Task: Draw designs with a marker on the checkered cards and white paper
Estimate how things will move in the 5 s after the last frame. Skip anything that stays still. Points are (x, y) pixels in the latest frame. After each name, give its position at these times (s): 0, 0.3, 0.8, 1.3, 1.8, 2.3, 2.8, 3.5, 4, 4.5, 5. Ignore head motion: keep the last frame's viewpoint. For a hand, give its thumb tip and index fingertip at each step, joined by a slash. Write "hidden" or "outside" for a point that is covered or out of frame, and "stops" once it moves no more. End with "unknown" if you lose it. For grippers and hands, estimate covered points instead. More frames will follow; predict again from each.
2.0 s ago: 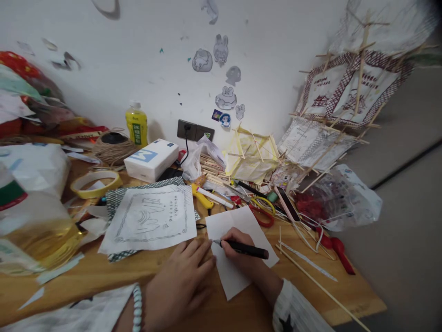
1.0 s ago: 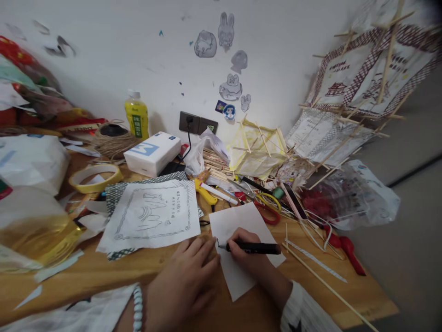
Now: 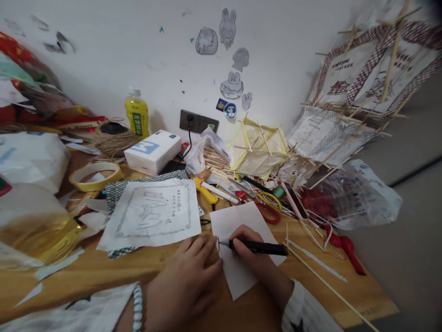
left hand: (215, 294)/(222, 267) (213, 294)/(221, 266) (216, 293)/(224, 258) (215, 294)/(224, 258) (206, 291)/(227, 261) (210, 290)/(228, 260) (210, 291)/(227, 262) (209, 290)/(227, 260) stops
right hand: (233, 240)/(231, 243) (231, 235)/(233, 241) (233, 235)/(235, 244) (234, 236)/(238, 244) (236, 238)/(239, 248) (235, 237)/(237, 245) (237, 235)/(239, 243) (239, 237)/(242, 241) (240, 235)/(243, 242) (240, 237)/(243, 244) (241, 238)/(245, 246)

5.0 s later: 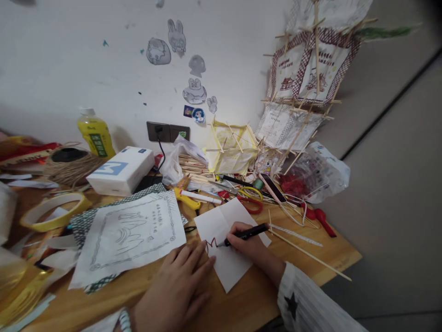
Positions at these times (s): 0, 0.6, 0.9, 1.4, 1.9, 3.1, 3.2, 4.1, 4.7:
black marker pen: (244, 234) (249, 239) (248, 239) (252, 243) (252, 242) (254, 241) (254, 243) (241, 232) (244, 237)
left hand: (205, 291)/(217, 260) (204, 291)/(217, 260) (205, 292)/(217, 260) (205, 291)/(217, 259) (206, 291)/(217, 260) (205, 288)/(216, 259) (205, 288)/(216, 260) (209, 308)/(221, 261) (209, 316)/(223, 263)
right hand: (227, 236)/(232, 242) (231, 241)/(235, 246) (231, 242)/(235, 248) (233, 244)/(239, 249) (234, 246)/(239, 252) (242, 254)/(245, 256) (243, 255)/(246, 256) (224, 242)/(224, 247) (227, 249)/(222, 251)

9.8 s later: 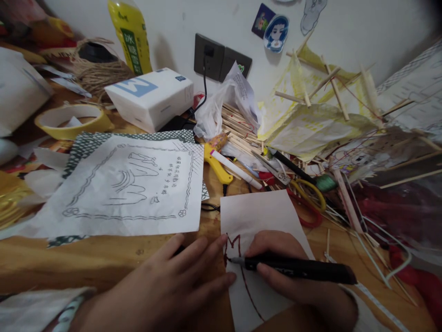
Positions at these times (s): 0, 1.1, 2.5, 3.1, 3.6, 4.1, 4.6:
left hand: (198, 331)/(237, 276) (196, 330)/(238, 278) (196, 326)/(235, 276) (197, 330)/(236, 277) outside/(239, 289) stops
right hand: (257, 264)/(249, 260) (255, 267)/(249, 263) (255, 267)/(248, 263) (256, 266)/(249, 262) (258, 271)/(250, 269) (256, 275)/(247, 270) (255, 275)/(246, 272)

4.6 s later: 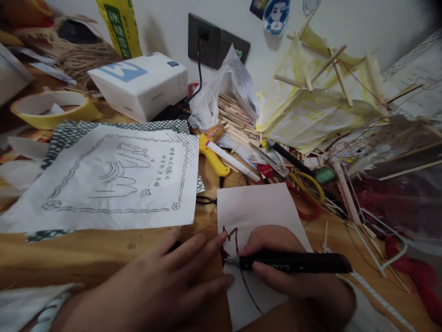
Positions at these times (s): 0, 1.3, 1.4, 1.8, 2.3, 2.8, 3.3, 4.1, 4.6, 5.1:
black marker pen: (289, 262) (290, 260) (290, 259) (293, 260) (291, 258) (290, 257) (292, 257) (316, 255) (285, 245) (281, 244)
small white paper sheet: (262, 248) (262, 248) (262, 248) (262, 248) (262, 248) (262, 248) (262, 248) (254, 218) stops
left hand: (196, 324)/(234, 280) (193, 325)/(235, 281) (193, 325)/(234, 280) (195, 325)/(236, 280) (194, 323)/(234, 279) (194, 320)/(236, 278) (195, 319)/(234, 278) (212, 319)/(227, 272) (213, 326)/(226, 261) (213, 320)/(227, 263)
right hand: (251, 268)/(242, 265) (252, 261)/(247, 263) (251, 262)/(247, 264) (252, 263)/(248, 265) (254, 260)/(248, 263) (253, 257)/(249, 262) (253, 258)/(250, 263) (261, 248)/(261, 242) (250, 242)/(248, 251) (247, 243)/(248, 252)

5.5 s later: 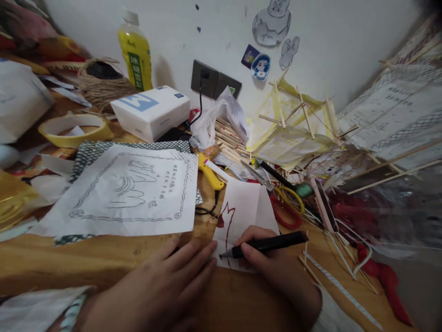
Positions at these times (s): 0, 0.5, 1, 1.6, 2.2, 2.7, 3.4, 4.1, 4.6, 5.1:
left hand: (207, 318)/(222, 268) (209, 319)/(223, 268) (208, 318)/(224, 269) (208, 319)/(222, 269) (209, 317)/(224, 268) (204, 311)/(224, 268) (205, 310)/(222, 270) (203, 310)/(224, 268) (208, 314)/(223, 269) (210, 319)/(223, 268)

